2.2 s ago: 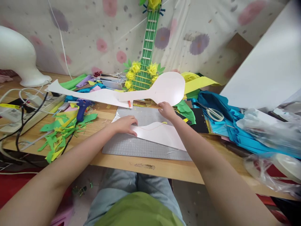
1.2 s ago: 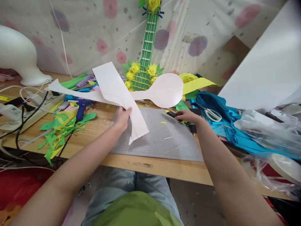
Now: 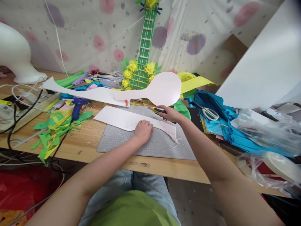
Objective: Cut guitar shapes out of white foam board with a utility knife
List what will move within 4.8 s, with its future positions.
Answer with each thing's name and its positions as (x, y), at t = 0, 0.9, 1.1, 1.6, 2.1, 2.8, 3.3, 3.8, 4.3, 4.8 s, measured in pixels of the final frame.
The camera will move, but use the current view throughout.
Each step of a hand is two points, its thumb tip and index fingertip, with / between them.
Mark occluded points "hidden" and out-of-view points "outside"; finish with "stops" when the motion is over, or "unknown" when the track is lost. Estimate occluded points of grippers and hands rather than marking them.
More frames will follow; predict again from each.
white foam board panel: (129, 121) (120, 120) stops
black and yellow utility knife: (161, 112) (148, 115) (146, 112) (143, 112) (147, 113) (146, 113) (147, 114) (149, 115) (154, 116) (160, 117)
left hand: (153, 129)/(151, 128) (143, 124)/(145, 122) stops
right hand: (159, 114)/(157, 108) (149, 116)/(143, 113) (147, 114)/(140, 110) (145, 115)/(138, 111) (149, 114)/(143, 112) (148, 114)/(143, 111) (149, 115)/(142, 112) (151, 116)/(145, 113) (156, 117)/(149, 114) (161, 118)/(154, 115)

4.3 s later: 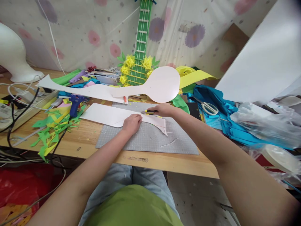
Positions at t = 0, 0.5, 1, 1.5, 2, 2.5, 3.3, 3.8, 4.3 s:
white foam board panel: (119, 117) (118, 116) (119, 117) (119, 116) (121, 111) (122, 111) (121, 113) (129, 116) (129, 115)
black and yellow utility knife: (152, 112) (158, 113) (166, 115) (167, 112) hidden hidden hidden (164, 111) (150, 113)
left hand: (141, 120)/(143, 119) (141, 120)/(143, 119) (140, 120)/(142, 119) (144, 122)/(142, 111) (146, 122)/(149, 106) (147, 123)/(151, 103) (146, 122)/(146, 100) (138, 122)/(135, 111) (126, 115)/(126, 111)
right hand: (154, 113)/(147, 110) (159, 113)/(152, 111) (170, 117)/(163, 113) (167, 115)/(164, 109) (155, 110)/(154, 111) (153, 106)/(154, 108) (152, 112)/(152, 114) (162, 113)/(164, 109) (149, 112)/(147, 109)

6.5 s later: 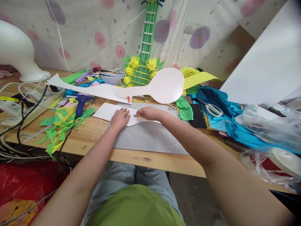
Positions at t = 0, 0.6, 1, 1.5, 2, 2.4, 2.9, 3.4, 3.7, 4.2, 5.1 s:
black and yellow utility knife: (142, 116) (145, 117) (148, 117) (151, 118) (155, 120) (162, 121) (169, 123) (172, 125) (174, 126) (177, 128) (188, 132)
right hand: (140, 116)/(137, 116) (143, 117)/(140, 118) (147, 118)/(143, 118) (151, 119)/(146, 119) (154, 120)/(149, 120) (161, 121)/(157, 121) (168, 123)/(162, 123) (171, 124)/(166, 124) (173, 125)/(167, 124) (178, 127)/(171, 125) (190, 131)/(184, 129)

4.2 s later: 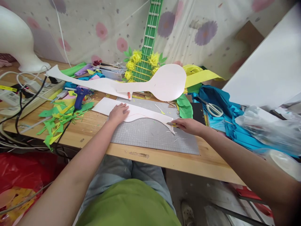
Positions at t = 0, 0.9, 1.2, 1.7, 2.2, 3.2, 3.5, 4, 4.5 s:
white foam board panel: (132, 112) (131, 112) (131, 111) (133, 112) (134, 112) (157, 75) (163, 76) (151, 79) (135, 94)
black and yellow utility knife: (175, 125) (186, 130) (179, 115) stops
small pointed white foam scrap: hidden hidden hidden hidden hidden hidden hidden (130, 107) (121, 108)
left hand: (128, 111)/(129, 108) (128, 111)/(129, 107) (128, 111)/(129, 108) (135, 120)/(131, 110) (135, 119)/(131, 109) (153, 114)/(152, 118) (150, 114)/(148, 118) (129, 105)/(132, 107) (144, 105)/(143, 105)
right hand: (176, 125)/(170, 123) (188, 130)/(182, 128) (177, 116)/(174, 113) (151, 109)/(154, 111) (145, 111)/(148, 112) (164, 85)/(164, 90) (166, 89)/(166, 91) (163, 88)/(164, 91) (148, 101)/(149, 104)

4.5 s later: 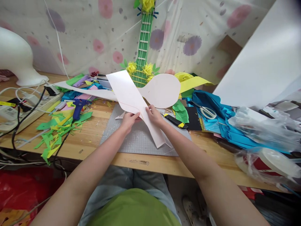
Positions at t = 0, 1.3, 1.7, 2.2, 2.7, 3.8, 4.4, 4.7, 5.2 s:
white foam board panel: (133, 102) (135, 122) (135, 120) (120, 122) (120, 126) (116, 128) (115, 128) (115, 128) (109, 130)
black and yellow utility knife: (175, 121) hidden (170, 116) (178, 101) (146, 121) (145, 129) (149, 133) (153, 136) (168, 134)
left hand: (141, 113)/(141, 112) (141, 134)/(139, 116) (142, 132)/(139, 113) (140, 125)/(128, 109) (135, 121)/(129, 114) (131, 120)/(129, 115) stops
right hand: (146, 108)/(147, 111) (148, 118)/(149, 118) (168, 118)/(170, 114) (175, 100)/(173, 100) (140, 112)/(139, 110) (139, 124)/(136, 122) (145, 128)/(140, 127) (147, 132)/(142, 129) (156, 131)/(150, 124)

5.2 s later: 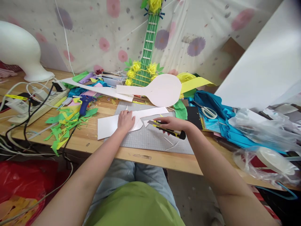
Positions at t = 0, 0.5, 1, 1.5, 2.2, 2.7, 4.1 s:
white foam board panel: (115, 125) (133, 131) stops
black and yellow utility knife: (170, 131) (172, 124) (175, 125) (175, 123) (174, 124) (175, 124) (182, 124)
rectangular white foam strip: (151, 112) (155, 111) (162, 103) (132, 90) (134, 100) stops
curved triangular white foam scrap: (146, 123) (151, 121) (151, 121) (151, 121) (151, 121) (141, 110) hidden
left hand: (134, 117)/(133, 112) (144, 113)/(143, 112) (145, 112)/(147, 105) (128, 100)/(123, 90) (146, 114)/(142, 114) (137, 112)/(137, 110) (161, 113)/(160, 110)
right hand: (159, 127)/(153, 121) (166, 117)/(167, 118) (173, 115)/(173, 117) (173, 115)/(174, 116) (173, 115)/(173, 117) (174, 116)/(174, 117) (181, 115)/(180, 115)

